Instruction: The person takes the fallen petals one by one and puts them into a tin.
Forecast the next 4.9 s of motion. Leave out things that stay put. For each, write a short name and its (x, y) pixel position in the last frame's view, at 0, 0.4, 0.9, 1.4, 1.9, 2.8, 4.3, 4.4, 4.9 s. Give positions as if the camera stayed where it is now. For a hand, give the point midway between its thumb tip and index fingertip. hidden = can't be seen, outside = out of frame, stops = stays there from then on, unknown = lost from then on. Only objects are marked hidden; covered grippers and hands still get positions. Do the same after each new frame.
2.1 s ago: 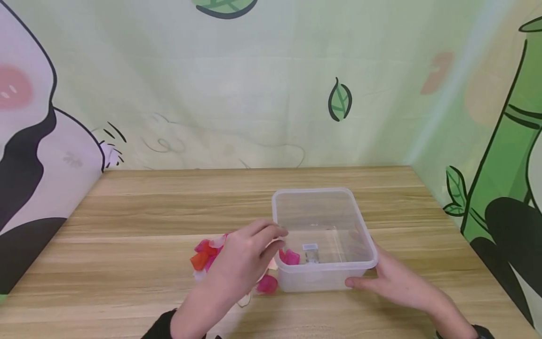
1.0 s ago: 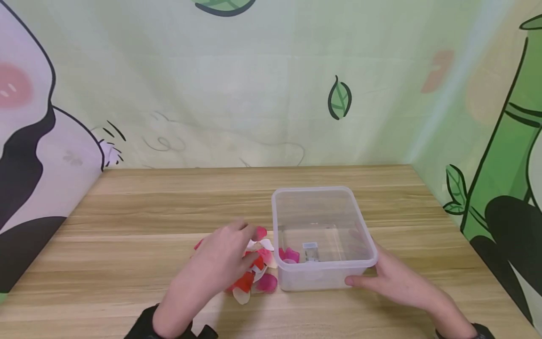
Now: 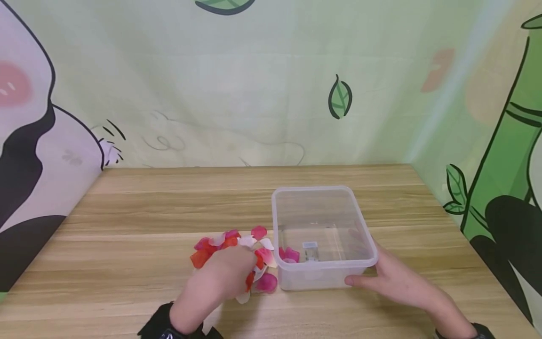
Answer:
red petal: (250, 280) (251, 283) (250, 282) (250, 280) hidden hidden (287, 243) (292, 242) (288, 256)
left hand: (247, 276) (250, 280) (249, 280) (249, 277) (251, 269) (258, 245) (290, 241) (291, 241) (287, 236)

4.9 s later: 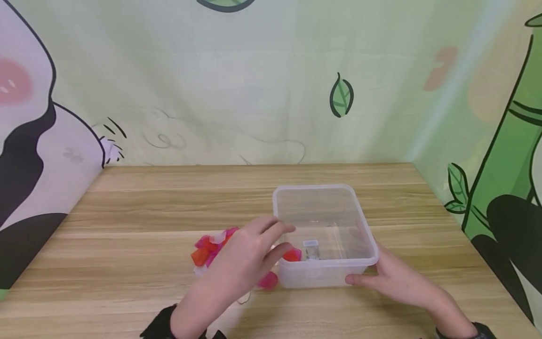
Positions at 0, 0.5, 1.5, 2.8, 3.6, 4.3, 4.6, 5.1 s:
orange-red petal: hidden hidden hidden hidden (258, 249) (262, 231) (267, 222) (282, 222)
left hand: (289, 235) (269, 228) (259, 248) (261, 248) (256, 240) (259, 225) (264, 218) (275, 218)

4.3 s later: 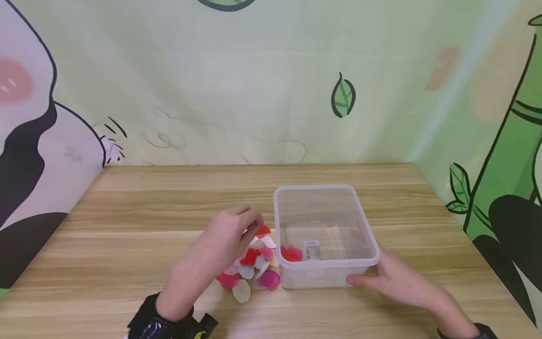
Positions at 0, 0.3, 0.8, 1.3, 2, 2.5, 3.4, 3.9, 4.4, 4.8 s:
orange-red petal: (263, 231) (268, 222) (283, 222) (297, 235) (305, 278) stops
left hand: (260, 224) (265, 217) (276, 218) (290, 229) (275, 224) (263, 241) (267, 260) (263, 259) (262, 252) (260, 247)

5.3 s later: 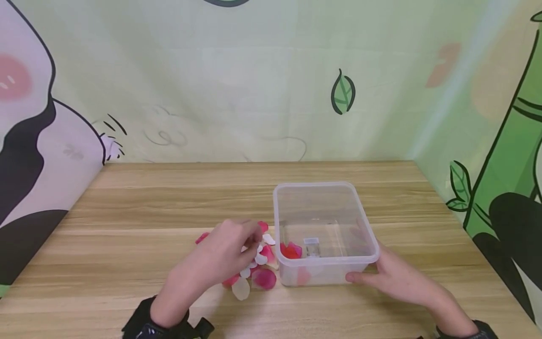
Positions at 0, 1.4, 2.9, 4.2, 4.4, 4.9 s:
left hand: (256, 240) (279, 227) (236, 258) (234, 251) (232, 250) (239, 241)

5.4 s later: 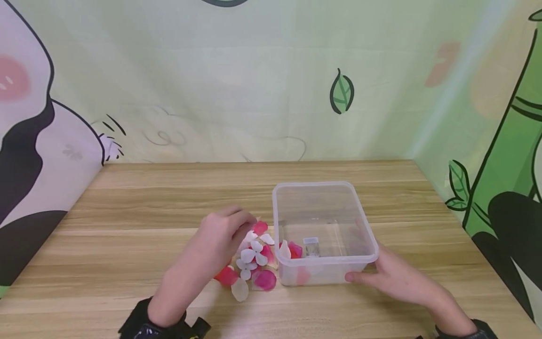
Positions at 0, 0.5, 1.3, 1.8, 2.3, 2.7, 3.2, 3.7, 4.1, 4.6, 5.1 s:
bright pink petal: (226, 276) (226, 276) (226, 276) (226, 276) (226, 276) (226, 276) (234, 276) (233, 272) (232, 257) (247, 234) (258, 225)
left hand: (254, 223) (270, 219) (288, 232) (265, 218) (246, 234) (234, 262) (235, 265) (231, 260) (227, 251) (248, 229) (261, 220)

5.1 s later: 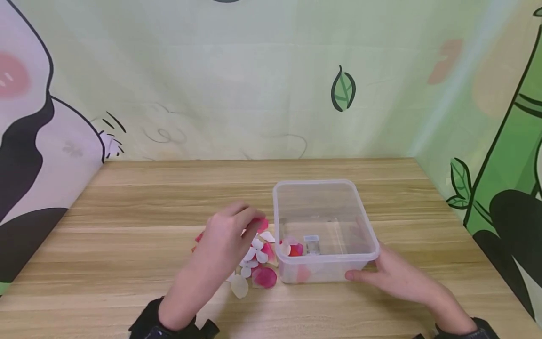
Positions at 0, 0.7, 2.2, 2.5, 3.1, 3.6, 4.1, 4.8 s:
bright pink petal: (258, 223) (290, 233) (300, 270) stops
cream round petal: (239, 286) (239, 286) (239, 286) (239, 286) (239, 286) (236, 287) (239, 277) (255, 243)
left hand: (262, 218) (287, 227) (243, 256) (236, 266) (239, 268) (236, 264) (233, 258) (249, 231)

